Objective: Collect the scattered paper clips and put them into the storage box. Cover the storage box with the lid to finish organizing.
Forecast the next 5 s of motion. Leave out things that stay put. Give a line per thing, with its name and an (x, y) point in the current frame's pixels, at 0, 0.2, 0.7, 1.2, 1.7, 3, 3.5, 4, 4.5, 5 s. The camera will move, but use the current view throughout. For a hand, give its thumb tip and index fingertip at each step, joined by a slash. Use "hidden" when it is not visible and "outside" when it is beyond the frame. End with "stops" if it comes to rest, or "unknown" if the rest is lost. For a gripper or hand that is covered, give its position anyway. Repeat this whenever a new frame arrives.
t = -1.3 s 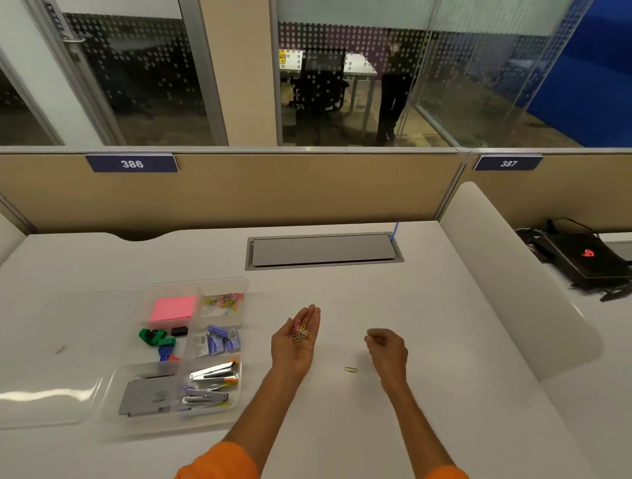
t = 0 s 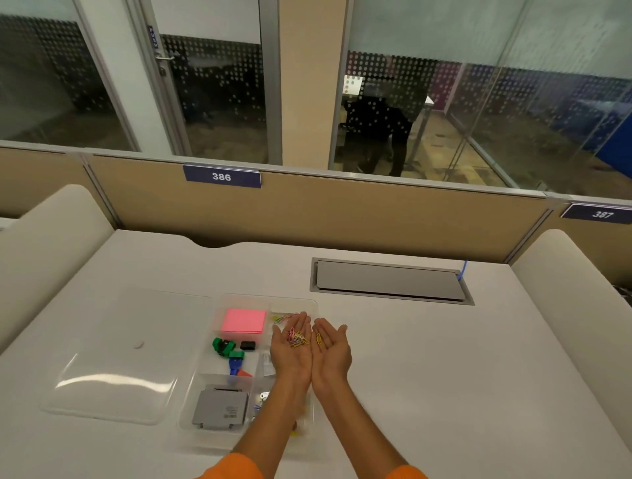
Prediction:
bunch of colored paper clips: (296, 338) (284, 330) (287, 322) stops
yellow paper clip: (320, 340) (300, 332) hidden hidden hidden hidden hidden hidden hidden hidden
clear plastic lid: (134, 352) (134, 352) (134, 352) (134, 352) (134, 352) (133, 327) (185, 325) (221, 337) (261, 359) (259, 360)
left hand: (279, 323)/(302, 316) (260, 313)/(288, 313) (250, 308)/(277, 324) (249, 312)/(262, 312) (130, 338)/(139, 338) (74, 328)/(69, 330) (189, 323)/(180, 319) (181, 333)/(178, 324) (198, 353)/(201, 340) (197, 354)/(199, 335)
right hand: (338, 325)/(317, 323) (324, 314)/(300, 315) (321, 313)/(301, 320) (299, 308)/(279, 312) (194, 344)/(187, 346) (126, 372)/(154, 361) (173, 296)/(188, 311) (257, 321)/(252, 324) (316, 360)/(305, 362) (313, 365)/(313, 367)

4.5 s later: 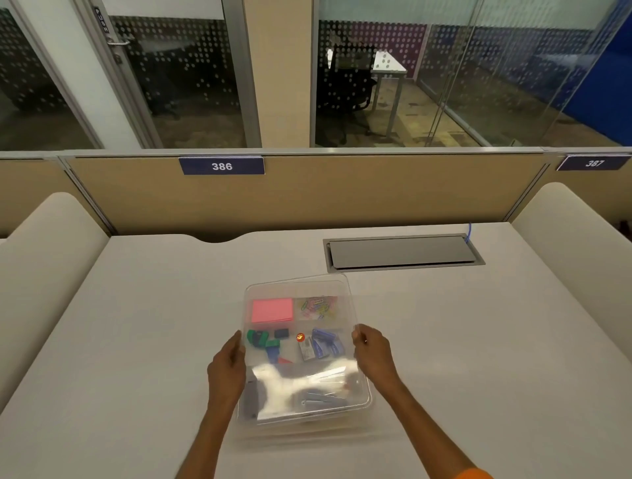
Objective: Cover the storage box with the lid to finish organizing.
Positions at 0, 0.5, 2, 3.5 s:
left hand: (238, 349)/(236, 336) (237, 351)/(233, 332) (295, 362)/(270, 330) (286, 310)/(268, 286)
right hand: (358, 337)/(347, 342) (354, 344)/(352, 346) (304, 363)/(323, 327) (306, 308)/(323, 281)

